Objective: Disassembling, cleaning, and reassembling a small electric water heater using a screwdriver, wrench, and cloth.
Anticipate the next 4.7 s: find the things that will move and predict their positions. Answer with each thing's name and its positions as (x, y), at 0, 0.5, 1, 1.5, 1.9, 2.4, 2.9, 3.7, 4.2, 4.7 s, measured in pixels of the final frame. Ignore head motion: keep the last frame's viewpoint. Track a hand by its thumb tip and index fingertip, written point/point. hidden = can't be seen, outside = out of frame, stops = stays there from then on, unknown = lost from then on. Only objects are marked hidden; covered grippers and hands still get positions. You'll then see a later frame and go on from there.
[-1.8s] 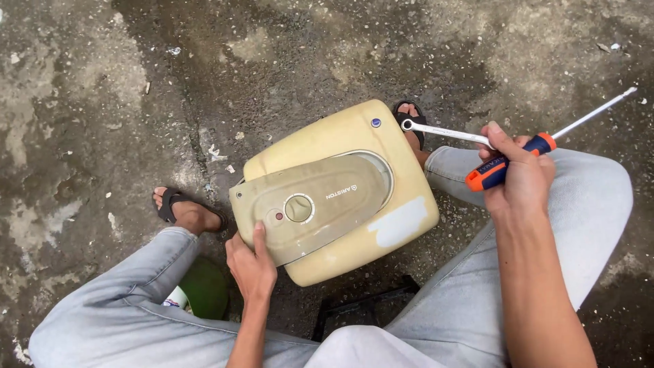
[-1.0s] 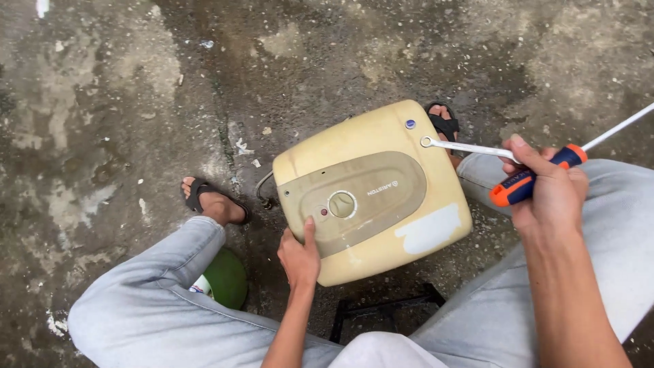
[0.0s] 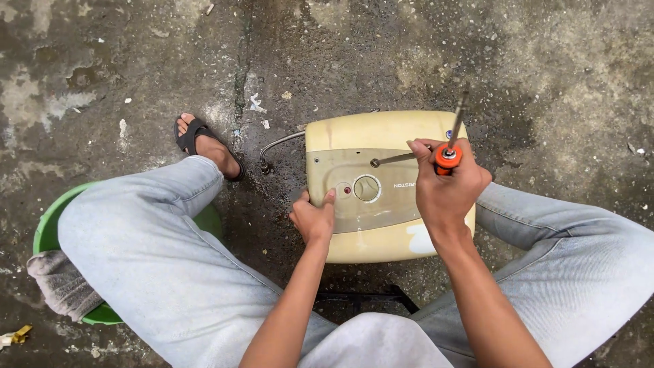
cream water heater: (388, 187) (387, 185) (386, 182) (384, 182) (386, 182) (385, 181) (385, 172) stops
silver combination wrench: (399, 158) (377, 153) (386, 165) (365, 159) (373, 161) stops
orange and blue screwdriver: (450, 151) (393, 133) (411, 147) (420, 138) (417, 146) (394, 184) (378, 175) (406, 193) (409, 179) (376, 185)
round control knob: (367, 188) (362, 186) (362, 186) (362, 186) (362, 186) (362, 186) (358, 187) (388, 178) (364, 181) (361, 182)
left hand: (333, 193)/(314, 192) (334, 192)/(313, 191) (332, 191)/(311, 190) (331, 191)/(308, 190) (331, 191)/(309, 189) (331, 191)/(309, 189) (330, 190)/(308, 188) (332, 190)/(352, 173) (335, 188)/(352, 168) (336, 188)/(353, 168)
right hand: (414, 136)/(431, 164) (367, 135)/(387, 146) (384, 144)/(402, 161) (391, 139)/(408, 148) (393, 153)/(412, 171) (375, 187)/(389, 191) (365, 184)/(372, 183) (398, 172)/(406, 180) (380, 177)/(399, 182) (361, 188)/(369, 182)

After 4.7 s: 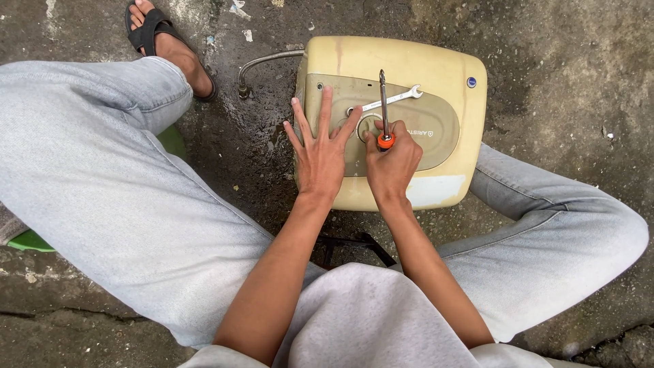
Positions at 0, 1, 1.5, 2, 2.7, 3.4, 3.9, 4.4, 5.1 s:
orange and blue screwdriver: (385, 135) (378, 129) (387, 125) (390, 121) (391, 139) (383, 132) (396, 124) (387, 128) (386, 127)
right hand: (367, 135)/(378, 130) (366, 123)/(374, 130) (369, 124)/(380, 132) (383, 135)/(390, 128) (378, 140)/(378, 123) (369, 129)/(384, 135) (390, 135)/(389, 128) (375, 123)/(377, 152) (378, 124)/(373, 143)

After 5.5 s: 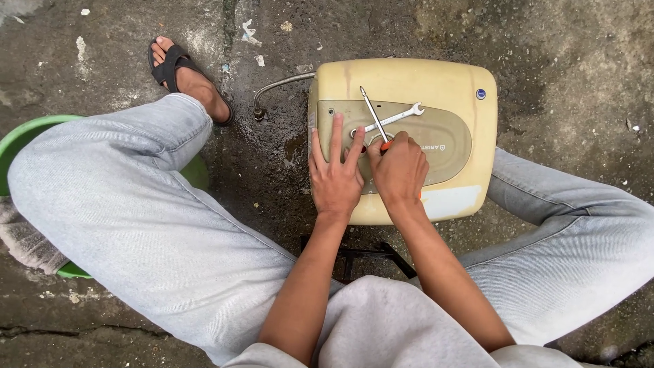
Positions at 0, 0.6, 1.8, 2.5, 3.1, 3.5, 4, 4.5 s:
silver combination wrench: (389, 121) (389, 121) (389, 121) (389, 121) (388, 138) (397, 129) (425, 139) (424, 143)
orange and blue screwdriver: (384, 141) (392, 152) (401, 151) (443, 152) (408, 164) (403, 156) (435, 150) (436, 156)
left hand: (349, 151)/(364, 129) (347, 150)/(364, 128) (353, 155)/(364, 129) (351, 142)/(350, 137) outside/(45, 208) (129, 202)/(107, 199) (199, 192)/(187, 188) (175, 166)/(183, 174)
right hand: (383, 145)/(392, 151) (379, 151)/(389, 147) (398, 163)/(390, 155) (421, 161)/(417, 150) (399, 173)/(397, 157) (415, 170)/(412, 121) (444, 172)/(448, 139) (443, 177)/(447, 145)

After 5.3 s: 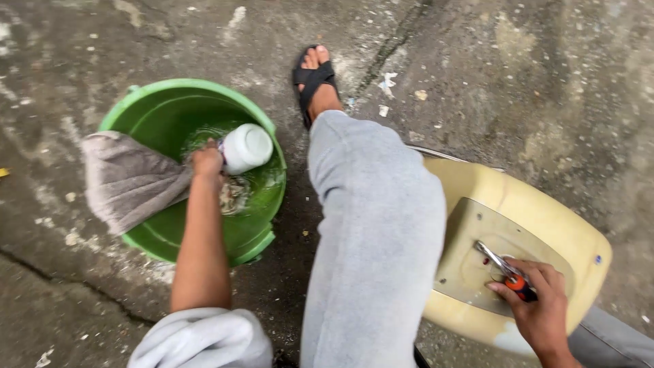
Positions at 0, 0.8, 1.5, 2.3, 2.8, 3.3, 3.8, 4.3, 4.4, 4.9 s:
silver combination wrench: (497, 261) (531, 250) (601, 106) hidden hidden hidden hidden hidden hidden hidden
orange and blue screwdriver: (513, 281) (549, 272) (626, 191) (203, 198) stops
white plastic cup with label: (244, 149) (257, 183) (206, 141) (59, 217) (45, 189) outside (625, 327) (563, 309) (555, 297) (564, 242)
left hand: (208, 141)/(215, 150) (256, 157)/(258, 160) (212, 141)/(214, 146) (101, 197)/(123, 190) (34, 112)/(55, 86) outside (553, 292)/(554, 300) (450, 183)/(423, 157) (454, 181)/(423, 158) (494, 207)/(477, 179)
right hand: (491, 290)/(507, 264) (528, 265)/(532, 264) (576, 162)/(582, 157) (249, 170)/(254, 132) outside outside (626, 294)/(569, 271) (534, 282)/(537, 266) (524, 271)/(529, 256) (544, 222)/(545, 219)

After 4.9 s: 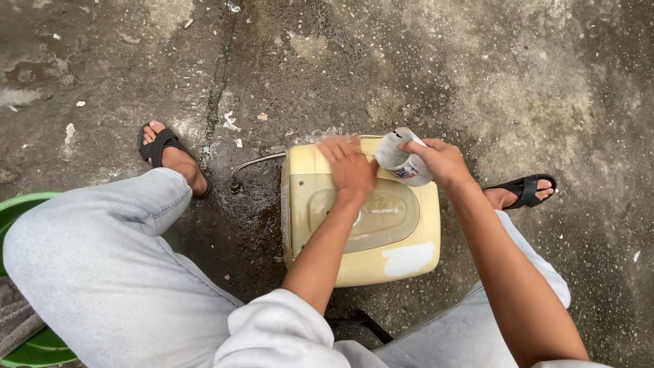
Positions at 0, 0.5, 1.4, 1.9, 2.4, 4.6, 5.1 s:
white plastic cup with label: (406, 156) (469, 204) (357, 195) (432, 161) (439, 135) hidden hidden
grey towel cloth: (16, 317) (16, 317) (16, 317) (16, 317) (16, 317) hidden (417, 185)
left hand: (368, 157)/(348, 143) (399, 188)/(408, 166) (297, 170)/(289, 175) (316, 115)/(286, 85) (24, 243)/outside unknown
right hand: (397, 148)/(414, 144) (459, 203)/(479, 182) (333, 208)/(370, 174) (400, 188)/(429, 139) (422, 159)/(450, 141) (497, 148)/(471, 130) (394, 207)/(418, 189)

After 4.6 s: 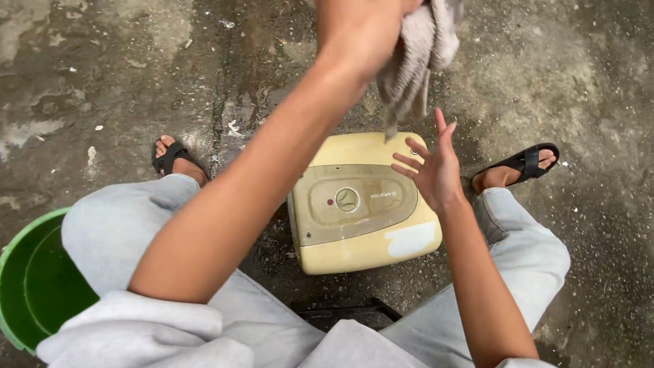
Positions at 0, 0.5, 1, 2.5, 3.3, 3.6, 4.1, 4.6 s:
grey towel cloth: hidden (395, 163) (341, 132) (363, 167) (432, 161) (384, 226) (329, 214) (354, 126)
right hand: (454, 117)/(437, 108) (380, 190)/(403, 172) (326, 143)/(330, 142) (362, 193)/(369, 187) (420, 205)/(427, 198) (344, 266)/(354, 256) (285, 260)/(286, 251) (334, 155)/(340, 146)

